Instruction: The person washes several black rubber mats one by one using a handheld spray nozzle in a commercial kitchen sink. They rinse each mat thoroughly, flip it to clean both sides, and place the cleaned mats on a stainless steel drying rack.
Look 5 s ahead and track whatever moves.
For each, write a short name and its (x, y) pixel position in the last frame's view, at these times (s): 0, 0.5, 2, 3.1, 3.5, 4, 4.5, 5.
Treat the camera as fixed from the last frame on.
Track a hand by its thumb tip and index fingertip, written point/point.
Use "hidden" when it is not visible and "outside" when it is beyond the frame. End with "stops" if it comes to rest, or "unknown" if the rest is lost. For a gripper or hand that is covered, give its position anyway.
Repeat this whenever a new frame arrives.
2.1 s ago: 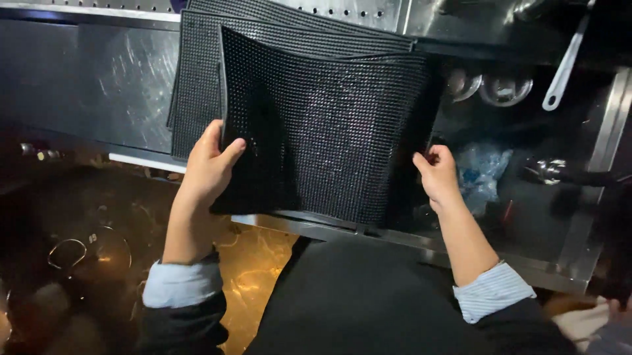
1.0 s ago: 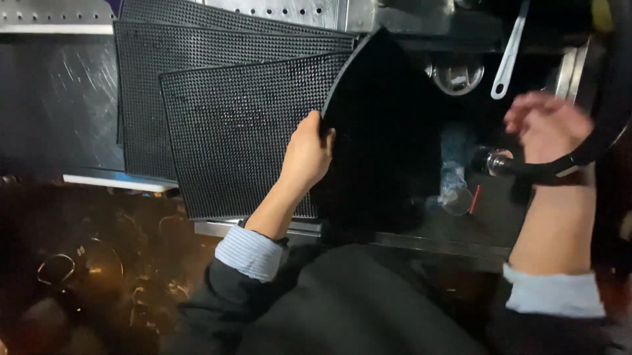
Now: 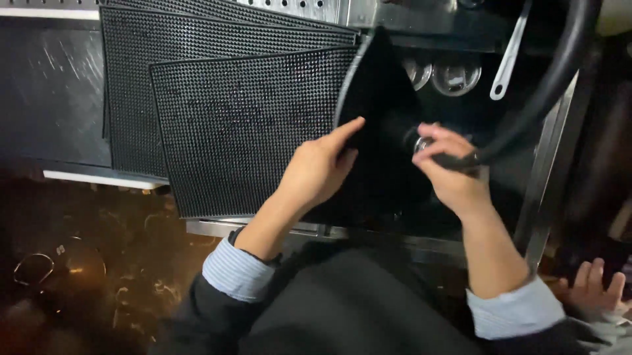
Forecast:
black rubber bar mat: (380, 133) (363, 134) (374, 142) (367, 145) (318, 124) (295, 130) (304, 125) (305, 127)
spray nozzle with black hose: (421, 144) (405, 139) (435, 161) (444, 179) (407, 130) (415, 145) (408, 114) (391, 103)
left hand: (349, 153)/(360, 113) (323, 139)/(335, 103) (325, 144)/(350, 114) (323, 140)/(345, 116) (243, 135)/(243, 97) (205, 150)/(196, 112) (224, 149)/(217, 113) (226, 146)/(221, 113)
right hand: (422, 152)/(427, 151) (400, 150)/(406, 152) (427, 178)/(428, 176) (446, 182)/(448, 186) (396, 139)/(400, 146) (410, 150)/(418, 159) (396, 119)/(409, 129) (382, 111)/(393, 117)

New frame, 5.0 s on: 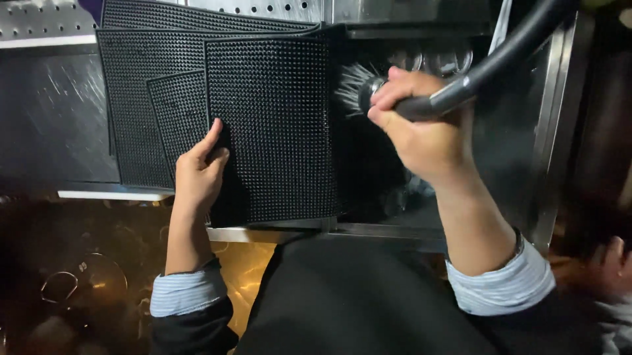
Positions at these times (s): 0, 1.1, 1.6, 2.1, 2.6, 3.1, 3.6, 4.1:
black rubber bar mat: (301, 126) (316, 126) (314, 125) (311, 123) (310, 125) (345, 138) (278, 133) (283, 134)
spray nozzle with black hose: (373, 96) (436, 166) (421, 183) (445, 155) (453, 164) (453, 164) (467, 160) hidden
left hand: (225, 151)/(218, 119) (239, 144)/(236, 108) (238, 143)/(234, 106) (235, 143)/(231, 107) (235, 147)/(230, 109) (298, 160)/(307, 112) (181, 170)/(169, 147) (188, 169)/(177, 147)
right hand: (372, 104)/(382, 109) (429, 180)/(434, 179) (422, 192)/(425, 189) (450, 172)/(437, 162) outside/(483, 1) (549, 90)/(531, 21) (527, 89)/(537, 47) (457, 145)/(468, 134)

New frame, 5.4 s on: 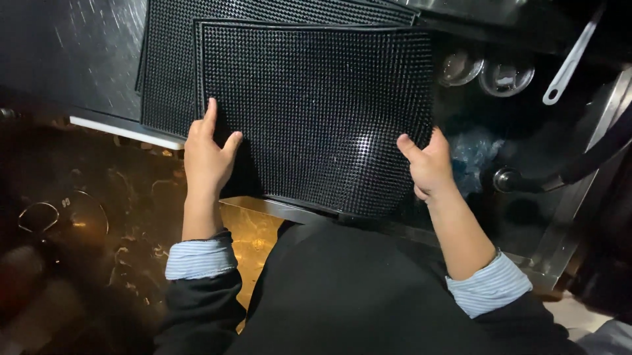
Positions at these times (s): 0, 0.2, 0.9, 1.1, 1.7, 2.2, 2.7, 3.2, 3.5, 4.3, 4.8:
black rubber bar mat: (316, 118) (318, 118) (307, 107) (223, 92) (46, 42) stops
black rubber bar mat: (237, 62) (237, 62) (237, 62) (237, 62) (237, 62) (304, 105) (343, 129) (417, 151) (428, 153) (416, 158) (414, 157)
left hand: (238, 135)/(210, 99) (238, 136)/(211, 99) (159, 130)/(128, 94) (44, 100)/(7, 60) (153, 106)/(151, 83) (226, 125)/(190, 91) (219, 120)/(212, 110) (325, 130)/(329, 122) (343, 129)/(339, 122) (374, 150)/(386, 117) (380, 149)/(385, 145)
right hand: (399, 131)/(409, 123) (420, 122)/(408, 126) (398, 126)/(402, 111) (270, 107)/(285, 82) (299, 126)/(305, 114) (411, 121)/(431, 121) (439, 134)/(470, 121) (486, 188)/(485, 186) (514, 171)/(524, 156) outside (467, 178)/(477, 139)

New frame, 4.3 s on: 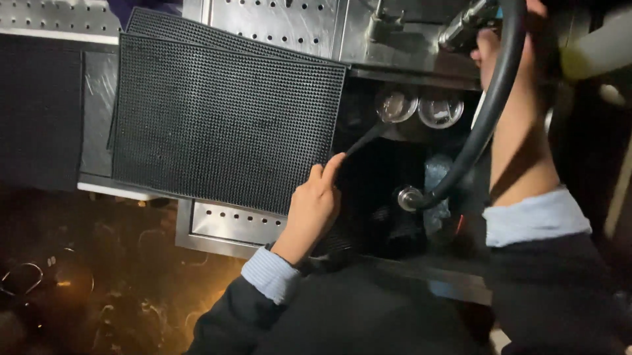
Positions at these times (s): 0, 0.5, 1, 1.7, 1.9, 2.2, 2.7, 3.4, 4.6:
black rubber bar mat: (365, 192) (369, 190) (373, 178) (366, 186) (367, 188) (374, 185) (388, 203) (398, 195) (395, 195)
spray nozzle with black hose: (409, 199) (409, 199) (409, 199) (409, 199) (409, 199) (409, 199) (409, 199) (412, 221) (421, 215)
crumpled blue-clear plastic wrap: (437, 182) (437, 182) (437, 182) (437, 172) (437, 167) hidden hidden hidden hidden
left hand: (333, 187)/(341, 156) (342, 185)/(348, 181) (339, 176)/(348, 166) (326, 191)/(340, 175) (332, 193)/(344, 175) (348, 188)/(358, 172) (370, 192)/(370, 183) (384, 192)/(385, 182) (381, 189)/(381, 189)
right hand: (485, 36)/(513, 2) (429, 206)/(432, 169) (427, 188)/(428, 170) (424, 170)/(425, 168) (433, 166)/(433, 168) (470, 154)/(468, 161) (434, 193)/(433, 167) (417, 234)/(421, 232) (421, 228)/(428, 227)

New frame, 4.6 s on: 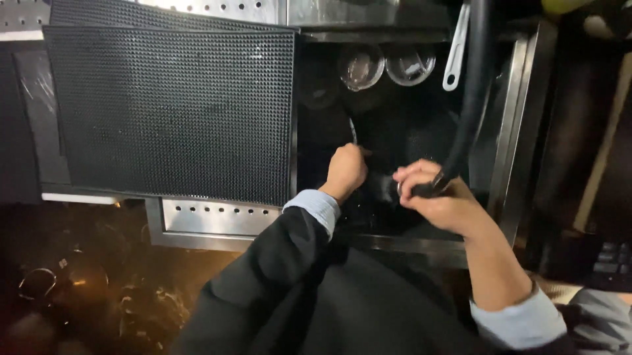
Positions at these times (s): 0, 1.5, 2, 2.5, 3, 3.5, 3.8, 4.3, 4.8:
black rubber bar mat: (375, 168) (378, 163) (366, 160) (359, 158) (342, 157) (339, 159) (341, 158) (344, 167) (365, 184)
spray nozzle with black hose: (397, 188) (426, 180) (434, 165) (425, 191) (422, 165) (420, 184) (424, 171) (388, 138) (374, 155)
left hand: (360, 163)/(361, 162) (346, 170)/(360, 155) (333, 166)/(353, 150) (324, 172)/(346, 157) (296, 171)/(325, 157) (292, 167)/(316, 159) (287, 168)/(310, 158) (311, 172)/(324, 153) (341, 165)/(348, 147)
right hand: (399, 202)/(406, 200) (421, 193)/(428, 184) (432, 173)/(436, 179) (429, 206)/(433, 208) (427, 177)/(428, 181) (432, 196)/(429, 201) (437, 186)/(433, 192) (384, 156)/(392, 162) (371, 174)/(375, 177)

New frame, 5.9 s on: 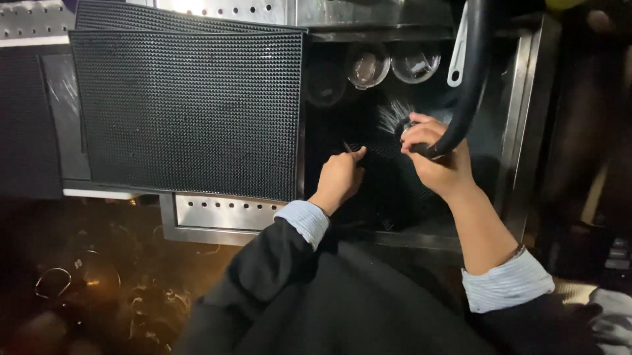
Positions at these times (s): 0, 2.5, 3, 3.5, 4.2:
black rubber bar mat: (380, 173) (332, 146) (277, 151) (254, 169) (285, 149)
spray nozzle with black hose: (407, 131) (430, 175) stops
left hand: (359, 170)/(364, 150) (284, 163)/(298, 143) (221, 179)/(239, 151) (154, 184)/(147, 159) (141, 163)/(140, 141)
right hand: (400, 148)/(404, 153) outside (377, 180)/(395, 117) (362, 154)/(377, 121) (404, 126)/(429, 100)

